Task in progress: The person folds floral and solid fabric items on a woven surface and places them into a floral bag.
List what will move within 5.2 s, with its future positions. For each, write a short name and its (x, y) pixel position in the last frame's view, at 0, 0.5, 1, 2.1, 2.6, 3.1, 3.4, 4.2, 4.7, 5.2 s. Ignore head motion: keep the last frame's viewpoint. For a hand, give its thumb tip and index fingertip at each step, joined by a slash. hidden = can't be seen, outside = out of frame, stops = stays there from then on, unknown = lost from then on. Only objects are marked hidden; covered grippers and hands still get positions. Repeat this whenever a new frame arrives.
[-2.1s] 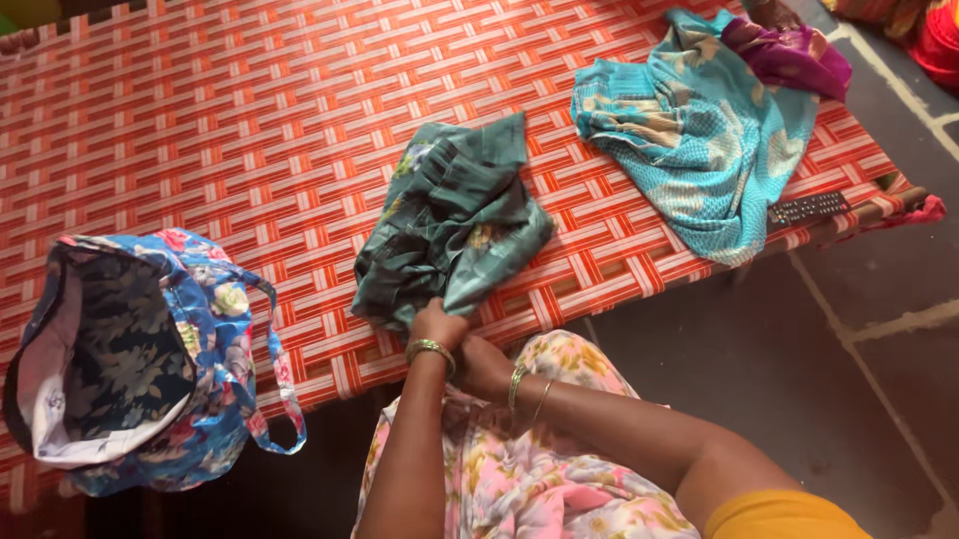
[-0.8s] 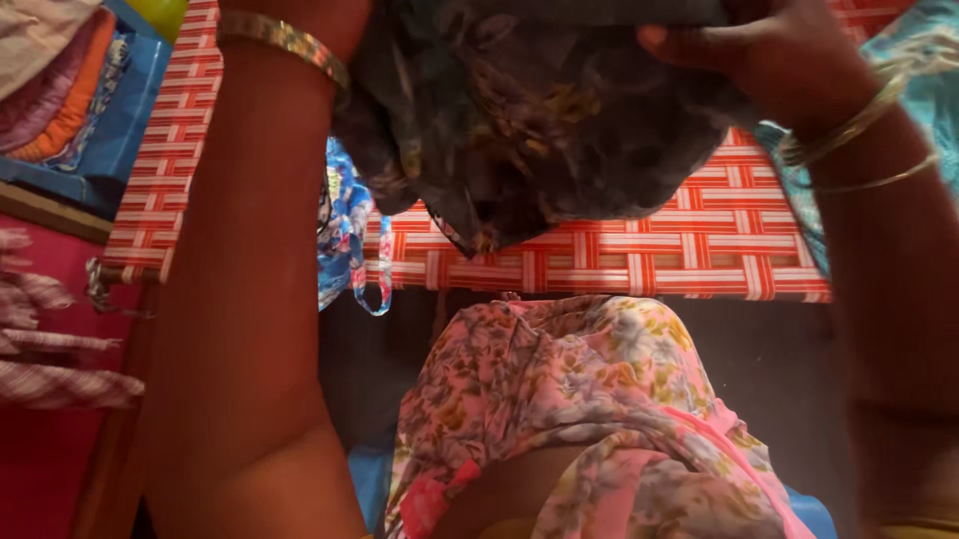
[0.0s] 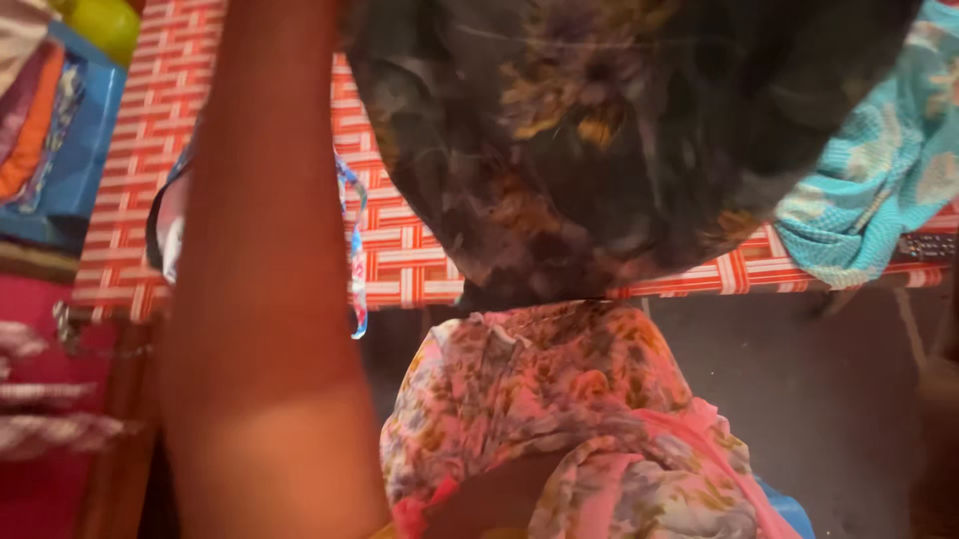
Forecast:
dark green floral saree: (599, 135) outside (650, 164) (584, 180) (577, 185) (552, 190) (548, 191) (543, 198) (547, 193) (558, 175)
left hand: outside/(318, 14) outside (435, 119)/(453, 123) (546, 214)/(545, 194) (557, 258)/(564, 249) (463, 246)/(470, 244) (489, 239)/(495, 229) (542, 281)/(533, 226) (544, 282)/(532, 220) (554, 213)/(545, 216)
right hand: (623, 89)/(621, 48) (652, 56)/(650, 29) (513, 209)/(506, 194) (715, 222)/(719, 216) (601, 246)/(617, 234) (562, 255)/(564, 249) (645, 212)/(657, 202) (676, 190)/(697, 184) (648, 177)/(661, 169) (545, 204)/(537, 183)

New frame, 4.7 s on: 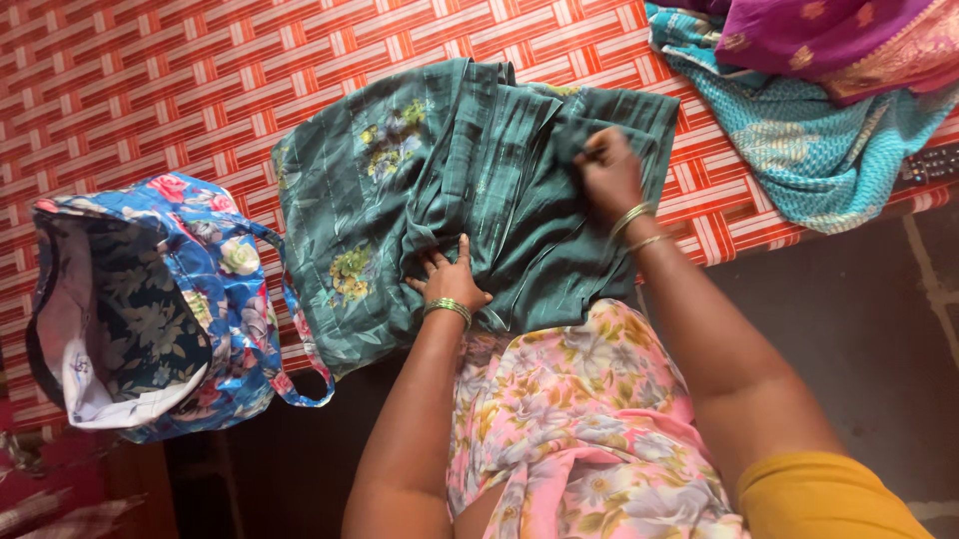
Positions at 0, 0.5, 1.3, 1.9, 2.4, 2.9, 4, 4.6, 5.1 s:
dark green floral saree: (468, 202) (467, 196) (459, 188) (461, 182) (464, 185) (471, 188) (475, 200) (506, 199) (467, 214)
left hand: (492, 301)/(461, 233) (477, 234)/(470, 237) (513, 222)/(503, 198) (484, 198)/(488, 194) (514, 198)/(507, 185) (517, 199)/(512, 188) (336, 179)/(332, 177) (491, 137)/(489, 143) (410, 158)/(415, 172)
right hand: (576, 153)/(588, 142) (459, 241)/(442, 221) (521, 198)/(515, 196) (523, 201)/(533, 183) (521, 210)/(525, 169) (528, 195)/(551, 156) (613, 144)/(627, 128) (501, 141)/(509, 129) (485, 173)/(473, 153)

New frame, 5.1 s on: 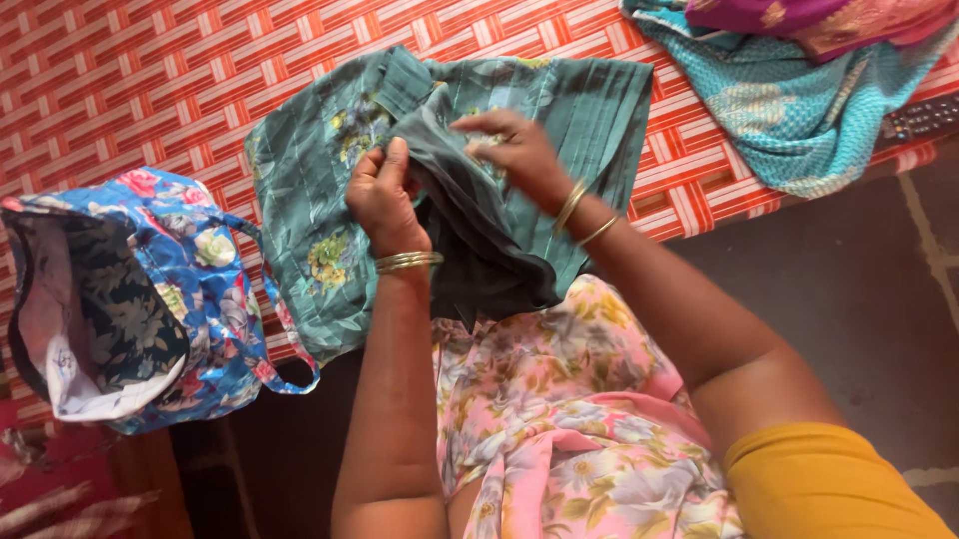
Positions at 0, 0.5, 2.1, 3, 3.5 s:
dark green floral saree: (457, 195) (424, 190) (410, 215) (422, 284) (439, 269)
left hand: (394, 139)/(401, 154) (74, 266)/(94, 268) unknown
right hand: (474, 151)/(461, 130) (641, 44)/outside (380, 298)/(388, 284) (403, 178)/(389, 159) (485, 156)/(490, 145)

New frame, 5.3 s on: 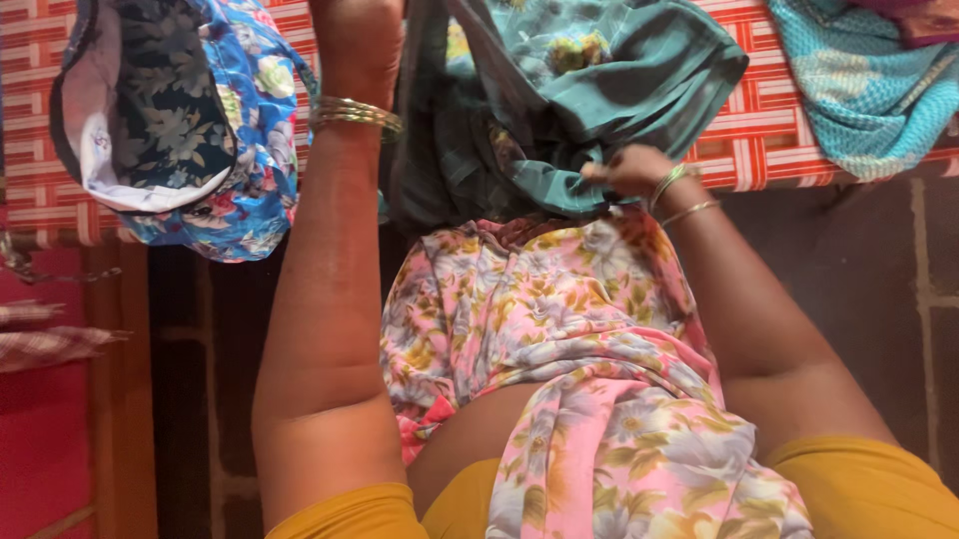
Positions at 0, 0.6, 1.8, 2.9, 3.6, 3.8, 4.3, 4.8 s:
dark green floral saree: (547, 105) (518, 99) (525, 128) (577, 70) (518, 94) (537, 71) (574, 36) (500, 99)
left hand: outside outside outside (559, 24)/(559, 1) (440, 191)/(470, 128) (469, 139)/(484, 122) (510, 61)/(537, 33) (292, 219)/(295, 205)
right hand: (581, 174)/(609, 180) (571, 126)/(566, 108) (592, 0)/outside outside (670, 62)/(695, 49) (699, 27)/(715, 20) (576, 64)/(591, 32) (694, 87)/(728, 37)

